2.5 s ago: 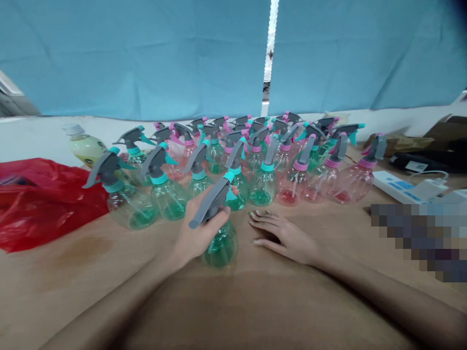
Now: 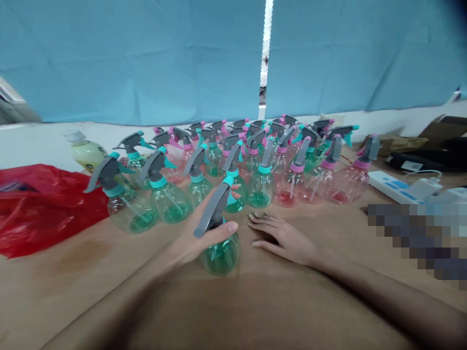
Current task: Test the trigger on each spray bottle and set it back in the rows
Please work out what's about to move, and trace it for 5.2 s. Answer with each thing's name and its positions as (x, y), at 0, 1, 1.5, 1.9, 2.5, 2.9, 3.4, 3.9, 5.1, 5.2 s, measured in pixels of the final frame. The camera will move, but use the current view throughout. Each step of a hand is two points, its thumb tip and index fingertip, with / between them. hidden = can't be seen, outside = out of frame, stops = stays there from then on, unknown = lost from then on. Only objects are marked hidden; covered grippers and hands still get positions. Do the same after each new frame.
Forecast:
right hand: (256, 247)/(246, 225) (215, 296)/(214, 223) (235, 288)/(227, 226) (257, 258)/(245, 230) unknown

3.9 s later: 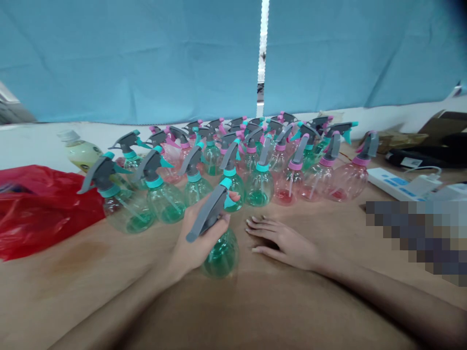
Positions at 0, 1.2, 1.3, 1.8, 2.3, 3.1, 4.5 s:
green spray bottle with grey and teal trigger: (217, 240) (218, 241) (218, 241) (216, 242) (217, 240) (218, 235) (74, 238)
left hand: (229, 214)/(236, 198) (230, 213)/(236, 195) (231, 213)/(237, 195) (227, 217)/(237, 208) (230, 212)/(235, 203) (233, 241)/(227, 216) (73, 246)/(64, 227)

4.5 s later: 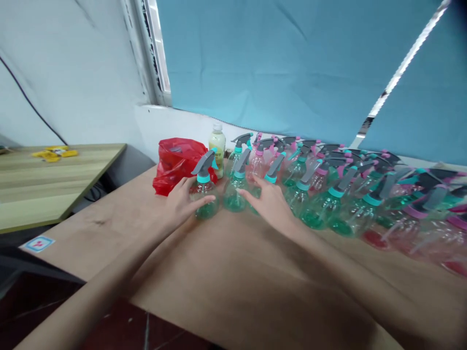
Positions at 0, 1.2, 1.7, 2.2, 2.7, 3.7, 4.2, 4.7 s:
green spray bottle with grey and teal trigger: (205, 191) (210, 183) (208, 173) stops
green spray bottle with grey and teal trigger: (236, 187) (236, 186) (249, 223) (316, 256) (337, 239) (342, 236) (339, 232) (336, 232)
left hand: (213, 196)/(204, 181) (213, 185)/(203, 167) (254, 228)/(242, 193) (353, 233)/(345, 217) (362, 216)/(365, 207) (355, 219)/(367, 214) (354, 216)/(365, 207) (350, 216)/(359, 201)
right hand: (241, 189)/(246, 175) (231, 191)/(240, 182) (245, 232)/(247, 211) (305, 273)/(308, 230) (349, 285)/(331, 246) (345, 276)/(326, 237) (344, 276)/(325, 238) (342, 271)/(324, 239)

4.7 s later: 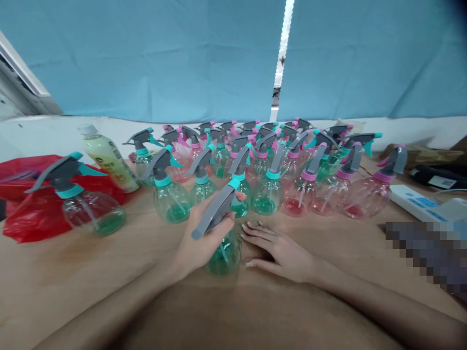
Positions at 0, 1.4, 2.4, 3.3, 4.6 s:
left hand: (232, 214)/(242, 194) (233, 213)/(243, 195) (229, 218)/(240, 208) (229, 213)/(240, 194) (231, 211)/(239, 196)

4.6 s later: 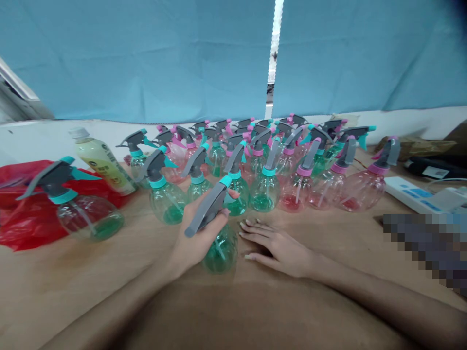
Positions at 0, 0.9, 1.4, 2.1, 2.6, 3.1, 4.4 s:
left hand: (227, 210)/(234, 195) (223, 214)/(233, 209) (224, 208)/(230, 198) (225, 208)/(232, 192) (225, 209)/(232, 192) (225, 208)/(233, 192) (222, 218)/(232, 208)

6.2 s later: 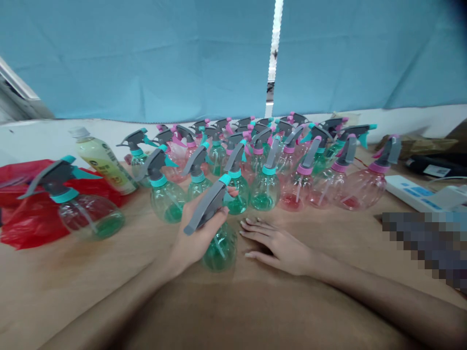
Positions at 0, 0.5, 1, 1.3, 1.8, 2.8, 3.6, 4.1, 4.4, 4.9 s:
green spray bottle with grey and teal trigger: (217, 233) (217, 233) (216, 235) (216, 236) (219, 233) (205, 254) (81, 242) (101, 218) (95, 219) (72, 230)
green spray bottle with grey and teal trigger: (166, 191) (166, 191) (166, 191) (166, 191) (166, 191) (166, 191) (166, 191) (166, 197) (165, 202) (163, 257)
left hand: (227, 207)/(234, 192) (227, 207)/(233, 191) (224, 214)/(233, 204) (223, 214)/(229, 213) (231, 205)/(228, 186) (222, 245)/(213, 223) (97, 236)/(104, 217) (115, 212)/(119, 200) (103, 224)/(97, 200) (153, 267)/(147, 216)
right hand: (250, 259)/(239, 233) (250, 259)/(239, 233) (249, 259)/(240, 233) (250, 259)/(239, 233) (250, 259)/(240, 232) (240, 250)/(235, 236) (155, 208)/(168, 180) (148, 203)/(176, 182) (146, 209)/(175, 186) (147, 273)/(167, 237)

